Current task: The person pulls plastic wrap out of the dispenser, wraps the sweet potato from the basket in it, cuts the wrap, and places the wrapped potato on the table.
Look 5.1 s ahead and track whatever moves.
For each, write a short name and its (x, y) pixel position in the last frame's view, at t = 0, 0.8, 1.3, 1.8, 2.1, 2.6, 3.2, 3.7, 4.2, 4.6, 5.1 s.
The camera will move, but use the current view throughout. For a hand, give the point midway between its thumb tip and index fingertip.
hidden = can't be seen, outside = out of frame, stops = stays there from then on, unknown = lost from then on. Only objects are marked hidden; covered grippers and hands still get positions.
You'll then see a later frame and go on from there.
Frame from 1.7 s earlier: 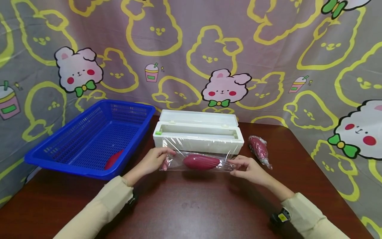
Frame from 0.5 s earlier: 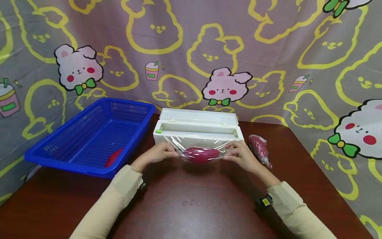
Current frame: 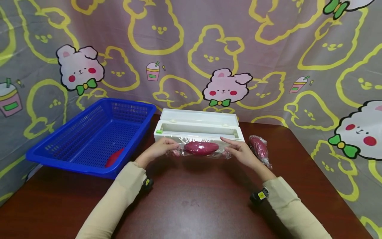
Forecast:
purple sweet potato: (201, 148) (198, 147) (198, 153) stops
clear plastic wrap: (200, 140) (197, 139) (197, 143) (198, 144) (198, 145) (196, 144) (189, 144) stops
left hand: (179, 148) (185, 148) (187, 151) (184, 155) (185, 154) (168, 130) (165, 130) stops
right hand: (223, 145) (215, 149) (214, 152) (214, 154) (215, 156) (213, 156) (210, 154) (199, 142) (191, 135) (175, 129) (162, 128)

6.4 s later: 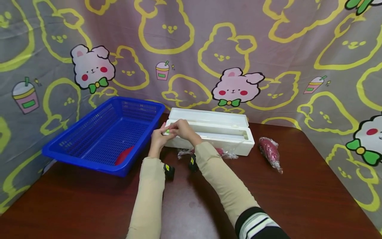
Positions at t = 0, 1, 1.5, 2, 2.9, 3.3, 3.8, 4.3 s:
green slide cutter: (167, 131) (180, 132) (201, 135) (208, 135) (241, 138) (248, 139) stops
right hand: (167, 131) (182, 133) (202, 136) (205, 136) (240, 139) (248, 139) (247, 139) (253, 137)

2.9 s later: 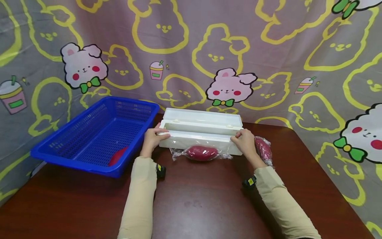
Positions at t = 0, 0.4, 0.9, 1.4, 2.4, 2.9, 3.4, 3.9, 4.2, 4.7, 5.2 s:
purple sweet potato: (202, 153) (202, 153) (202, 153) (202, 153) (202, 153) (202, 153) (203, 166) (202, 164) (201, 164) (201, 171) (202, 175)
green slide cutter: (235, 137) (242, 138) stops
right hand: (234, 139) (242, 138) (241, 138) (247, 136) (228, 152) (233, 162) (209, 162) (206, 165) (207, 165) (208, 170) (212, 175)

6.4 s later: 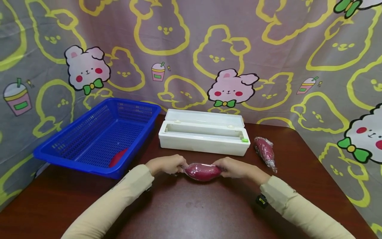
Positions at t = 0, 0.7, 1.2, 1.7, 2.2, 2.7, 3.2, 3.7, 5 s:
purple sweet potato: (202, 172) (204, 169) (203, 175) (203, 182) (205, 170) (204, 169) (205, 169) (204, 168) (244, 154)
left hand: (184, 172) (183, 170) (183, 171) (186, 176) (188, 165) (189, 163) (195, 166) (197, 167) (201, 164)
right hand: (215, 172) (218, 170) (222, 175) (217, 174) (218, 164) (212, 171) (212, 170) (214, 168) (252, 163)

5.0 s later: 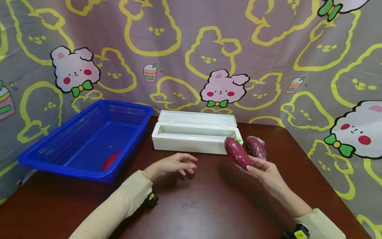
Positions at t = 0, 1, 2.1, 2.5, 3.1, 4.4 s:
purple sweet potato: (238, 153) (253, 154) (247, 151) (247, 151) (246, 155) (246, 155)
left hand: (195, 164) (196, 171) (197, 174) (193, 166) (180, 136) (175, 136)
right hand: (245, 162) (255, 157) (248, 157) (249, 157) (233, 140) (225, 139)

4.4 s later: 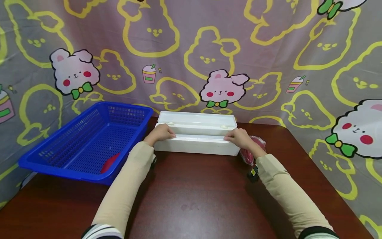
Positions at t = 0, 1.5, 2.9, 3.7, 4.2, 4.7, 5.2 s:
left hand: (175, 137) (170, 130) (171, 127) (171, 125) (169, 123) stops
right hand: (225, 139) (226, 133) (228, 130) (229, 128) (232, 126) stops

